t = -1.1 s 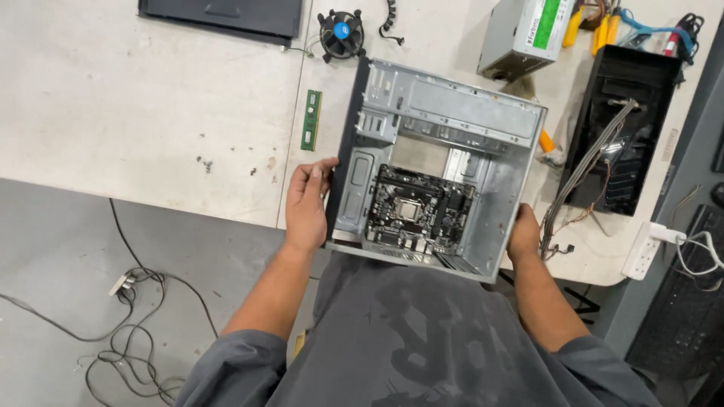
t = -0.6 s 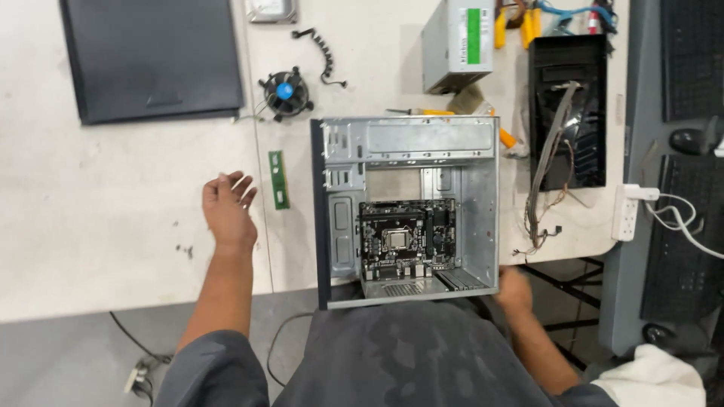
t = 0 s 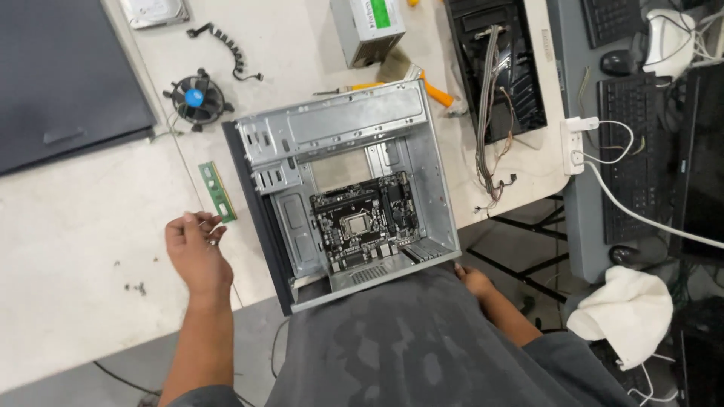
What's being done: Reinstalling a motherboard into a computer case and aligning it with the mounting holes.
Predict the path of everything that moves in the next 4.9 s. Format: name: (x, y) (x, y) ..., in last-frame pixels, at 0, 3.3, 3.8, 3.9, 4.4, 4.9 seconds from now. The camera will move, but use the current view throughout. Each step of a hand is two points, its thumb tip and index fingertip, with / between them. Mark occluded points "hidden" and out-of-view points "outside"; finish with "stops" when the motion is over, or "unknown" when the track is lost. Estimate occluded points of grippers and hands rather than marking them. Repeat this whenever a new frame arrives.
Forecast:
open metal computer case with motherboard: (345, 194) (412, 230) (372, 228) (363, 227) (356, 206) (350, 207)
left hand: (183, 219)/(190, 222) outside outside outside (250, 357)/(256, 349) (292, 263)/(288, 264)
right hand: (454, 264)/(460, 270) (415, 225)/(425, 230) (416, 261)/(418, 257) (414, 266)/(418, 261) (418, 262)/(424, 255) (436, 215)/(447, 184)

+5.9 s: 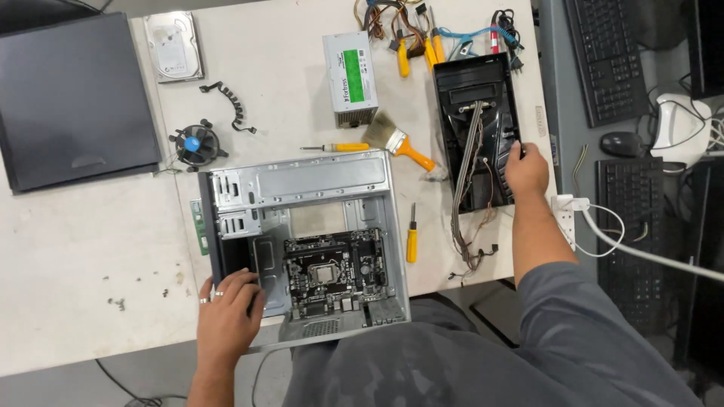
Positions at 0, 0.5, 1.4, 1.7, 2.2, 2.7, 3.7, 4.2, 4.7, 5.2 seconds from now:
open metal computer case with motherboard: (305, 249) (299, 248) (295, 255) (296, 257) (291, 251) (291, 231) (307, 229) (311, 233) (322, 233) (346, 225)
black front panel with wires: (478, 132) (532, 121) (494, 115) (494, 115) (494, 115) (494, 115) (515, 157) (531, 157) (486, 144) (486, 148)
left hand: (262, 294)/(259, 294) (265, 288)/(261, 290) (267, 288)/(262, 286) (265, 286)/(262, 285) (270, 278)/(266, 281) (271, 281)/(269, 285) (262, 292)/(259, 294) (223, 299)/(224, 302) (214, 328)/(219, 327) (189, 306)/(197, 309)
right hand: (518, 143)/(519, 150) (571, 145)/(558, 161) (403, 55)/(409, 39) (389, 69)/(390, 44) (409, 92)/(408, 81) (456, 233)/(448, 231) (522, 204)/(515, 212) (523, 211)/(515, 217) (483, 221)/(480, 229) (398, 254)/(406, 247)

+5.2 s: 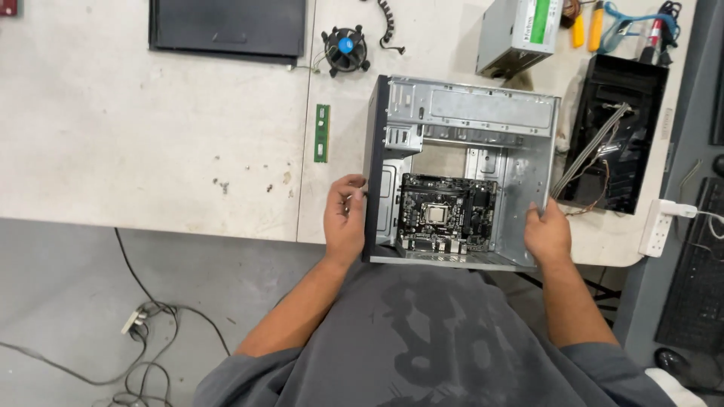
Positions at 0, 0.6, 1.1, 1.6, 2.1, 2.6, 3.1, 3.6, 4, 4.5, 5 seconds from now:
open metal computer case with motherboard: (462, 172) (443, 179) (414, 177) (405, 172) (403, 167) (414, 157) (443, 224) stops
left hand: (355, 190)/(358, 196) (348, 180)/(357, 184) (317, 183)/(330, 196) (341, 164)/(351, 174) (401, 171)/(399, 177) (404, 173)/(402, 175) (332, 362)/(337, 362) outside outside outside outside
right hand: (530, 205)/(533, 202) (553, 201)/(546, 199) (539, 198)/(535, 190) (519, 192)/(524, 189) (555, 244)/(543, 244) (534, 259)/(540, 253) (516, 276)/(530, 254) (517, 269)/(529, 247) (509, 278)/(519, 265) (510, 278)/(520, 265) (506, 286)/(517, 269)

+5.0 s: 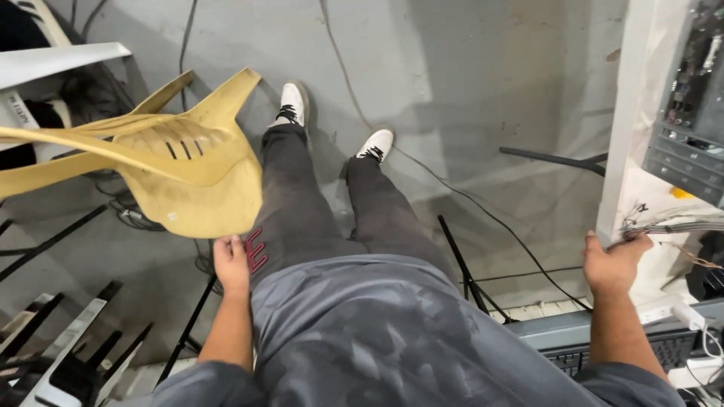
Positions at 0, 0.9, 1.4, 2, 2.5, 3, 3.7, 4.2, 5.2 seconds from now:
open metal computer case with motherboard: (690, 107) (690, 107) (690, 107) (690, 107) (690, 107) (690, 107) (690, 107) outside outside
left hand: (234, 237)/(235, 241) (275, 240)/(278, 245) (298, 190)/(302, 193) (330, 20)/(331, 35) outside outside outside outside outside
right hand: (593, 234)/(628, 236) (593, 237)/(629, 242) (568, 232)/(611, 237) (466, 184)/(462, 187) (591, 164)/(568, 170) outside outside outside outside

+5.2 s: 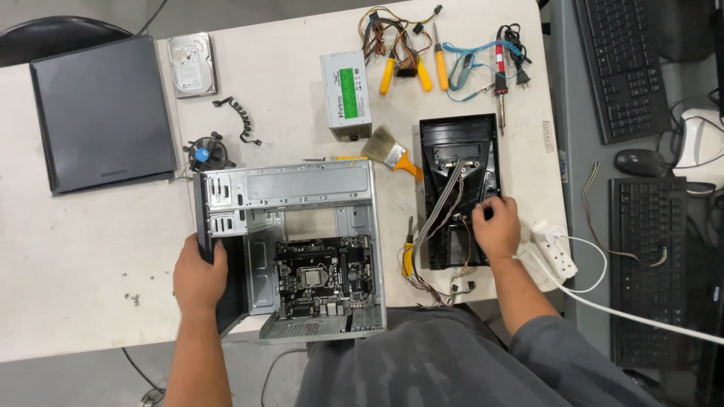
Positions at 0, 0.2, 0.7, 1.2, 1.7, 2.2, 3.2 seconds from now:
black front panel with wires: (462, 190) (461, 191) (482, 171) stops
short yellow-handled screwdriver: (408, 250) (408, 250) (408, 250) (412, 242) (419, 261) (386, 310) (348, 317)
left hand: (219, 244)/(204, 239) (220, 244)/(203, 239) (225, 243)/(206, 236) (223, 239)/(201, 233) (251, 252)/(234, 234) (358, 337)/(350, 327) (283, 344)/(294, 330)
right hand: (478, 208)/(483, 208) (479, 211)/(483, 214) (508, 186)/(514, 187) (407, 275)/(407, 269) (432, 268)/(434, 288) (413, 276)/(422, 292) (356, 312)/(373, 323)

